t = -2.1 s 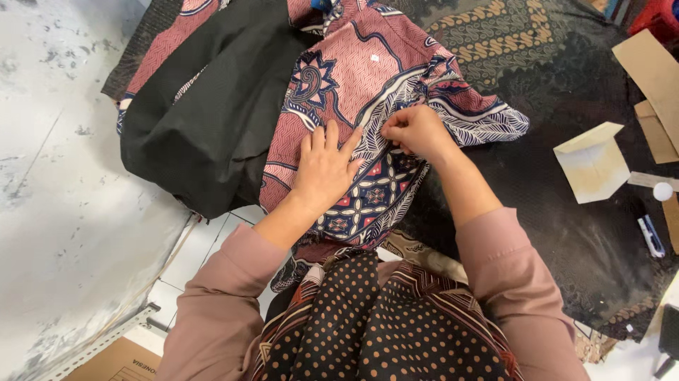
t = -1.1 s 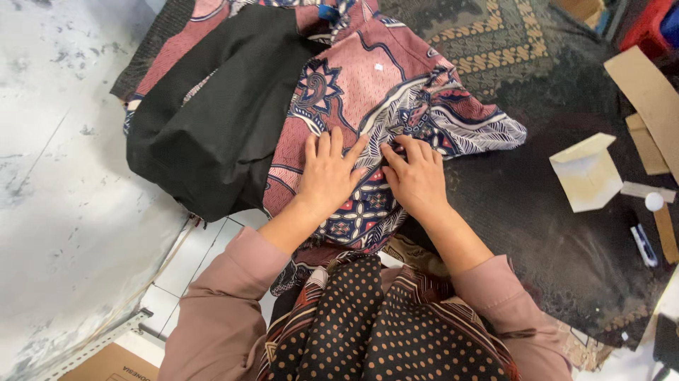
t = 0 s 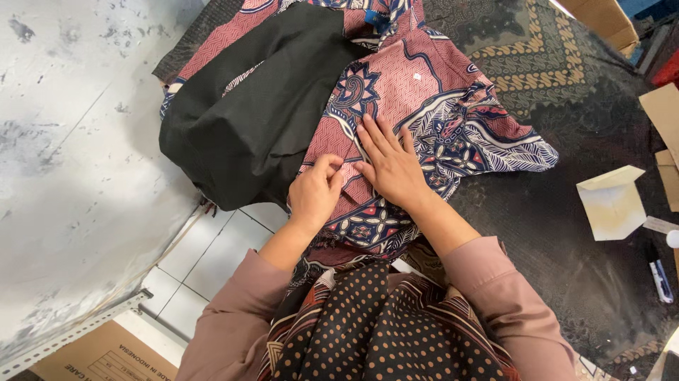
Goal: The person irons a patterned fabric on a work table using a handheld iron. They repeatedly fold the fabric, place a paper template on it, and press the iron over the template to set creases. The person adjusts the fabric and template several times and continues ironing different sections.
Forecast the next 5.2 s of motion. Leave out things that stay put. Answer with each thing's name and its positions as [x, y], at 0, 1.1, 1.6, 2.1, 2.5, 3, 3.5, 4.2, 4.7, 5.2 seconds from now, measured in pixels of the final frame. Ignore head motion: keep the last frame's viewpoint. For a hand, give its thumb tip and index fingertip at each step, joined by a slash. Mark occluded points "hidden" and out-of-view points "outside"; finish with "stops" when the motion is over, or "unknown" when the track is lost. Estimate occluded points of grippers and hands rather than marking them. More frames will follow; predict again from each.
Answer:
small batik fabric pocket piece: [368, 173] [385, 162] [380, 167] [379, 166] [379, 166] [367, 167] stops
left hand: [342, 172]/[338, 162] [385, 170]/[392, 134] [385, 184]/[392, 139] [388, 187]/[400, 145] [384, 181]/[392, 145] [338, 173]/[330, 173] [335, 176]/[329, 184] stops
right hand: [355, 165]/[361, 126] [391, 204]/[393, 189] [394, 214]/[389, 195] [407, 199]/[429, 156] [455, 183]/[458, 153] [361, 165]/[366, 127] [366, 148]/[366, 122] [363, 127]/[363, 120] stops

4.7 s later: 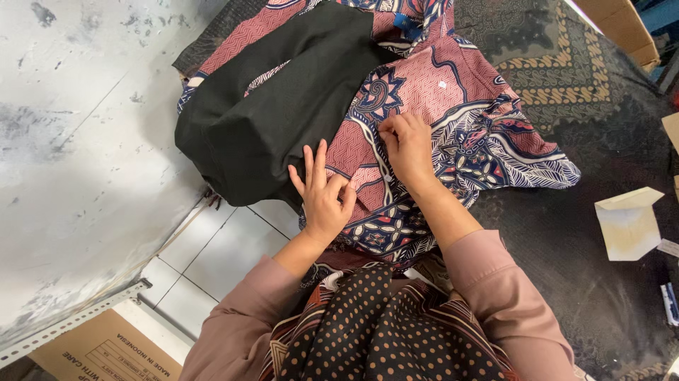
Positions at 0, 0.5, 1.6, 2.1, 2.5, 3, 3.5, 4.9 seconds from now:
small batik fabric pocket piece: [384, 176] [382, 174] [404, 175] [393, 175] [395, 174] [394, 174] [400, 175] [403, 170]
left hand: [352, 184]/[344, 194] [353, 182]/[342, 194] [402, 183]/[404, 147] [387, 147]/[390, 131] [385, 129]/[383, 110] [387, 129]/[384, 124] [406, 166]/[410, 132] [418, 178]/[427, 138]
right hand: [383, 133]/[383, 129] [383, 133]/[383, 128] [439, 158]/[436, 163] [437, 157]/[437, 160] [437, 157]/[438, 159] [436, 158]/[439, 159] [438, 157]/[440, 159] [414, 216]/[412, 200]

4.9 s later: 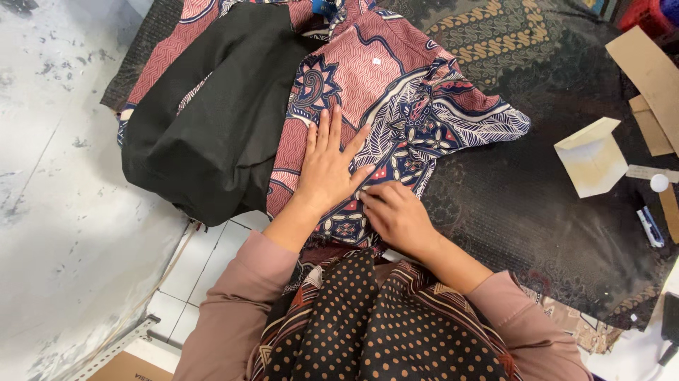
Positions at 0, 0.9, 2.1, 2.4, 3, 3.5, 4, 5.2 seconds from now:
small batik fabric pocket piece: [352, 162] [355, 165] [328, 166] [323, 165] [321, 168] [347, 167] stops
left hand: [372, 165]/[369, 123] [364, 163]/[363, 123] [306, 180]/[300, 187] [309, 187]/[300, 193] [310, 187]/[302, 194] [317, 180]/[327, 164] [324, 195]/[335, 182] [331, 214]/[342, 198]
right hand: [373, 205]/[367, 190] [371, 192]/[381, 146] [318, 184]/[312, 142] [319, 194]/[306, 147] [324, 191]/[314, 141] [344, 183]/[342, 140] [365, 203]/[355, 182] [378, 205]/[366, 195]

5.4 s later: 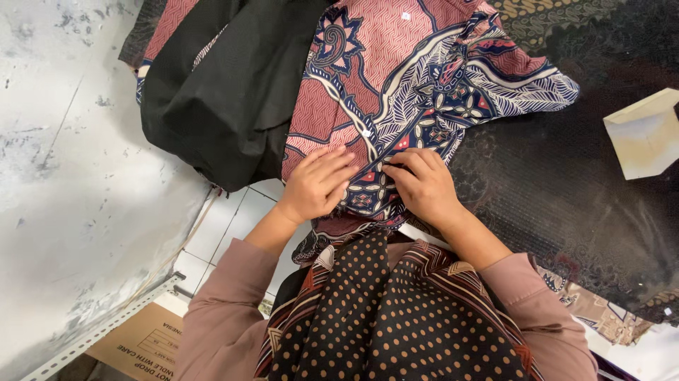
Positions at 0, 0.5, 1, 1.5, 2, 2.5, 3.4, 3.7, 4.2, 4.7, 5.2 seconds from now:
pink and navy batik shirt with black lining: [324, 66] [324, 66] [345, 66] [349, 119] [342, 125] [331, 174] [334, 92] stops
small batik fabric pocket piece: [364, 132] [364, 132] [364, 132] [364, 132] [364, 132] [364, 132] [392, 135] [394, 128] [393, 127] stops
left hand: [342, 178]/[349, 165] [300, 200]/[284, 188] [365, 238]/[365, 229] [360, 210]/[360, 179] [357, 244]/[350, 207] [328, 225]/[309, 215] [373, 111]/[359, 114] [369, 109]/[360, 113] [369, 114]/[362, 114] [366, 105]/[360, 107] [365, 104]/[359, 105]
right hand: [399, 175]/[389, 165] [499, 100]/[556, 64] [508, 63]/[564, 1] [464, 190]/[509, 150] [448, 239]/[451, 207] [426, 262]/[446, 227] [430, 126]/[444, 101] [433, 120]/[437, 97] [430, 124]/[422, 108] [430, 122]/[423, 104] [431, 122]/[426, 99]

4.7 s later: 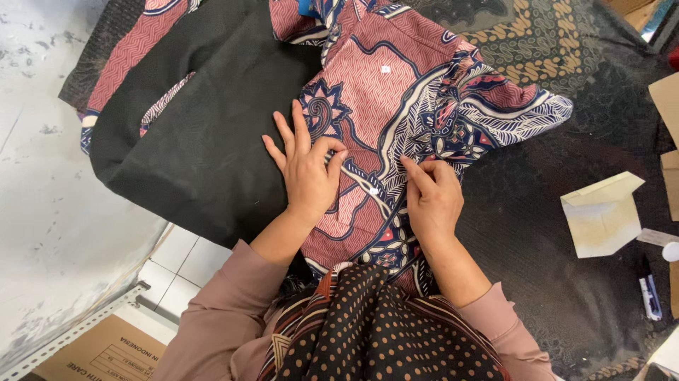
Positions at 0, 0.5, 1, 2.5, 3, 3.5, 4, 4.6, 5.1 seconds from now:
small batik fabric pocket piece: [370, 192] [370, 188] [370, 186] [383, 204] [383, 204] [383, 204] [383, 204] [382, 208] [381, 201]
left hand: [346, 153]/[340, 154] [345, 151]/[338, 151] [344, 149]/[337, 151] [375, 198]/[380, 163] [380, 206]/[386, 165] [380, 213]/[384, 170] [383, 221]/[394, 181] [385, 227]/[399, 187] [385, 230]/[399, 189]
right hand: [410, 175]/[404, 158] [411, 175]/[407, 155] [411, 173]/[408, 153] [401, 179]/[410, 153] [427, 169]/[429, 152] [409, 237]/[406, 224] [404, 239]/[397, 223] [438, 159]/[431, 148] [417, 146]/[420, 145]

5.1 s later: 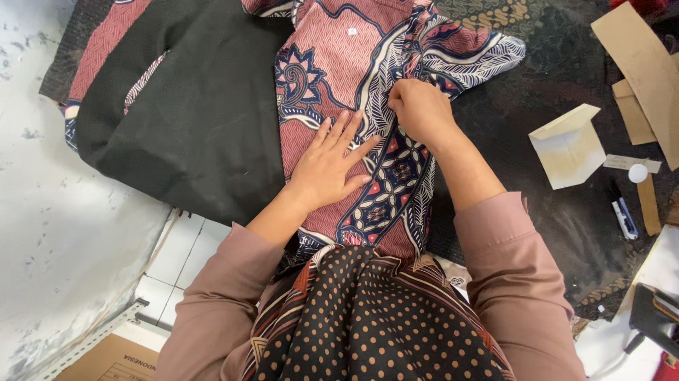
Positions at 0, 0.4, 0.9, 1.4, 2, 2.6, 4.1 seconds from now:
small batik fabric pocket piece: [364, 153] [360, 150] [357, 154] [357, 154] [357, 154] [348, 156] [479, 192]
left hand: [370, 180]/[378, 137] [370, 180]/[377, 138] [366, 181]/[377, 139] [363, 179]/[373, 137] [326, 159]/[310, 108] [330, 128]/[319, 124] [427, 210]/[445, 206]
right hand: [392, 101]/[395, 101] [392, 100]/[394, 100] [409, 142]/[429, 102] [366, 171]/[382, 128] [361, 175]/[379, 131] [361, 176]/[378, 131] [495, 240]/[501, 230]

